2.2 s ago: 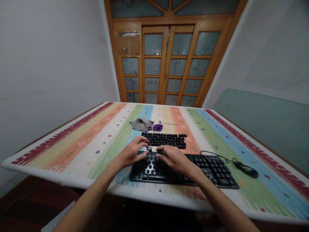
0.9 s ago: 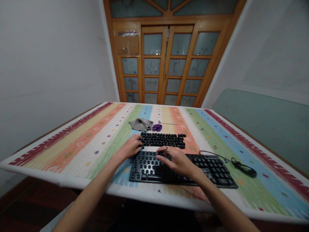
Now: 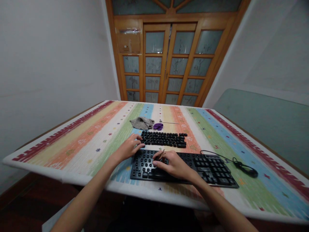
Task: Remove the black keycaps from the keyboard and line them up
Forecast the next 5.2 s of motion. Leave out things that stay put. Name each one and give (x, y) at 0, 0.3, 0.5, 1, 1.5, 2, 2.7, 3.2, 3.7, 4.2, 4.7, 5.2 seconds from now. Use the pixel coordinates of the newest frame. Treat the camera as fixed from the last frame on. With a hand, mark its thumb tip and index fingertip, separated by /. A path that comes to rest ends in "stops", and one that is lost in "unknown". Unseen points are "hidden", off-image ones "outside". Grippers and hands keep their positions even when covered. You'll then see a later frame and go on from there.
metal keycap puller: (161, 154) (157, 158) (153, 160) (145, 167) (147, 153) (154, 153) (167, 146) (170, 148) (174, 148) (182, 146) (193, 143) (178, 175)
small black keycap: (145, 175) (145, 175) (145, 175) (145, 175) (145, 175) (148, 167) (152, 153) (147, 146) stops
left hand: (144, 145)/(143, 148) (138, 156)/(143, 156) (140, 164)/(144, 164) (140, 164)/(143, 163) (139, 164)/(144, 162) (146, 171)/(147, 168) (147, 158)/(148, 157) (146, 147)/(146, 146) (147, 147)/(145, 148) (146, 147)/(146, 148) (146, 146)/(146, 146) (153, 171)/(158, 168)
right hand: (153, 163)/(153, 163) (149, 167)/(149, 167) (146, 170)/(147, 168) (141, 175)/(142, 171) (143, 159)/(144, 163) (149, 160)/(149, 161) (160, 151)/(158, 152) (162, 153)/(161, 153) (168, 153)/(166, 152) (175, 150)/(172, 151) (187, 146)/(185, 151) (174, 178)/(173, 175)

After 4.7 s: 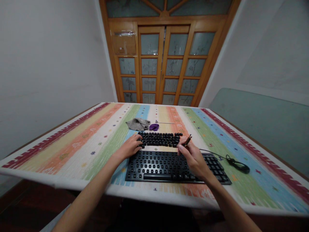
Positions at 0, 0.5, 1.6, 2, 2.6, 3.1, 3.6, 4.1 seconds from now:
metal keycap puller: (186, 142) (173, 175) (167, 186) (167, 186) (169, 168) (167, 148) stops
black spacebar keycap: (156, 177) (156, 177) (157, 177) (157, 176) (157, 161) (156, 145) (156, 147) (154, 148)
left hand: (141, 147)/(142, 147) (148, 171)/(153, 168) (148, 177)/(147, 178) (147, 177)/(147, 179) (147, 161)/(148, 160) (150, 148)/(149, 146) (148, 147)/(149, 145) (144, 149)/(146, 145)
right hand: (180, 146)/(179, 151) (169, 178)/(168, 175) (165, 180)/(169, 176) (166, 179)/(168, 176) (168, 166)/(168, 163) (166, 147)/(164, 146) stops

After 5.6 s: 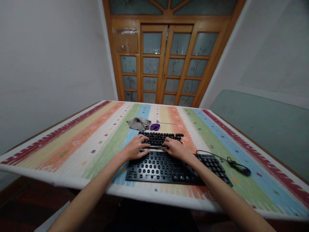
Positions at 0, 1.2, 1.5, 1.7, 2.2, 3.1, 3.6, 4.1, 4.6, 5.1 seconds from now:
metal keycap puller: (165, 149) (175, 178) (173, 181) (172, 181) (180, 177) (181, 176) (179, 173) (195, 168) (189, 170) (176, 170)
left hand: (149, 151)/(150, 148) (144, 173)/(148, 168) (144, 173)/(147, 173) (145, 176)/(149, 172) (147, 179)/(148, 179) (175, 185)/(176, 176) (174, 181)/(174, 177) (173, 181)/(173, 178) (173, 185)/(173, 176) (172, 182)/(170, 178)
right hand: (164, 149)/(163, 148) (172, 176)/(170, 176) (172, 176)/(171, 177) (173, 177)/(171, 179) (182, 177)/(178, 176) (180, 179)/(177, 176) (181, 175)/(176, 176) (187, 171)/(187, 173) (179, 175)/(178, 175) (170, 181)/(171, 179)

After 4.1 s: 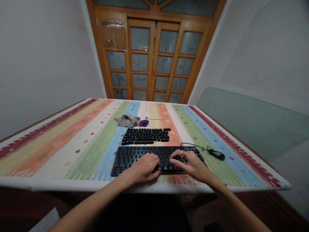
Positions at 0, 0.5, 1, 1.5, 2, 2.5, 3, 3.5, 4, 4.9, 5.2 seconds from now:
metal keycap puller: (178, 157) (173, 160) (162, 161) (160, 152) (159, 150) (166, 150) (178, 145) (178, 141) (175, 145) (182, 147) (182, 149)
small black keycap: (165, 169) (165, 169) (162, 168) (159, 167) (159, 164) (158, 157) (162, 148) (162, 143) (161, 141) (157, 143) (157, 143)
left hand: (159, 172)/(159, 169) (159, 176)/(160, 167) (158, 173)/(157, 169) (158, 174)/(162, 163) (158, 173)/(158, 169) (157, 163)/(158, 161) (160, 151)/(161, 148) (160, 145)/(160, 143) (160, 143)/(160, 142) (157, 143)/(155, 143) (156, 144)/(155, 143)
right hand: (171, 161)/(171, 163) (164, 166)/(164, 166) (156, 171)/(157, 170) (153, 159)/(155, 161) (153, 155)/(156, 161) (159, 158)/(159, 157) (170, 148)/(168, 147) (173, 141)/(169, 141) (168, 148)/(168, 144) (174, 151)/(173, 148) (175, 152)/(173, 149)

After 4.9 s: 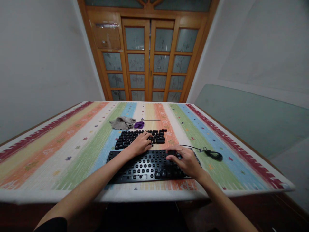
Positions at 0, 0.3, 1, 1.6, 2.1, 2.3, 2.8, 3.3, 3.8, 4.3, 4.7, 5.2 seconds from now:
metal keycap puller: (175, 151) (176, 152) (170, 163) (159, 163) (160, 151) (163, 151) (168, 153) (169, 151) (178, 148) (180, 149) (181, 151) (181, 154)
small black keycap: (158, 175) (158, 175) (158, 175) (158, 172) (159, 170) (159, 166) (159, 161) (159, 161) (160, 154) (157, 146) stops
left hand: (152, 146)/(150, 146) (151, 147)/(150, 146) (153, 181)/(154, 172) (152, 182)/(154, 172) (155, 180)/(156, 169) (158, 175)/(160, 166) (160, 168)/(160, 164) (157, 164)/(158, 162) (158, 156)/(159, 154) (156, 147)/(156, 146) stops
right hand: (167, 156)/(167, 152) (167, 157)/(167, 153) (162, 170)/(164, 174) (149, 174)/(155, 173) (151, 156)/(156, 163) (154, 157)/(158, 162) (158, 159)/(161, 160) (160, 157)/(163, 158) (167, 150)/(167, 152) (172, 149)/(172, 152) (175, 152)/(174, 153) (172, 155)/(173, 158)

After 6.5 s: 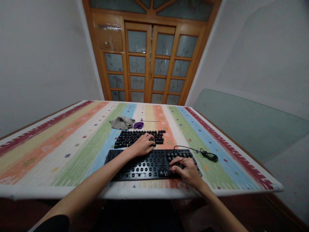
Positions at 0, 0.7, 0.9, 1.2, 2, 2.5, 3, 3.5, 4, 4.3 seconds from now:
metal keycap puller: (178, 162) (178, 162) (178, 162) (178, 162) (166, 166) (163, 154) (169, 150) (175, 150) (180, 150) (183, 152)
small black keycap: (162, 173) (162, 173) (162, 173) (162, 173) (162, 173) (162, 173) (163, 163) (163, 160) (161, 146) (159, 145)
left hand: (153, 147)/(154, 146) (153, 146)/(154, 145) (153, 146)/(154, 146) (153, 146)/(154, 145) (155, 175)/(157, 163) (153, 176)/(157, 162) (162, 173)/(163, 164) (161, 164)/(162, 162) (160, 148)/(160, 147) (159, 147)/(158, 146)
right hand: (169, 165)/(170, 168) (169, 165)/(170, 168) (170, 165)/(170, 168) (169, 165)/(170, 168) (156, 171)/(161, 174) (154, 158)/(159, 164) (160, 154)/(163, 160) (166, 152)/(167, 158) (172, 150)/(171, 156) (176, 151)/(175, 156)

